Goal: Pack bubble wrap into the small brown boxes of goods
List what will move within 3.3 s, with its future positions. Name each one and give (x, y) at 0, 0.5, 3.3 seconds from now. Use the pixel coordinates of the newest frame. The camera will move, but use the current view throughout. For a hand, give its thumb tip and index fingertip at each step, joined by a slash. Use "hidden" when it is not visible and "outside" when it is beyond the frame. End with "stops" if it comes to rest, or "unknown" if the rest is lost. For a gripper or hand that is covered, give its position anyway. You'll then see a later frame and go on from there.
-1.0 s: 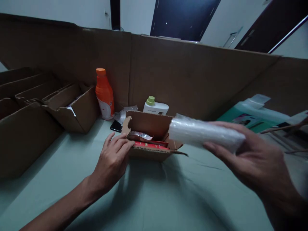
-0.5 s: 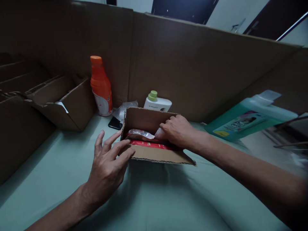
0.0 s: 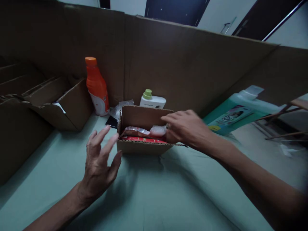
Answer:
left hand: (117, 150)/(119, 134) (138, 149)/(128, 128) (140, 203)/(143, 189)
right hand: (168, 130)/(165, 126) (164, 150)/(164, 147) (150, 195)/(144, 184)

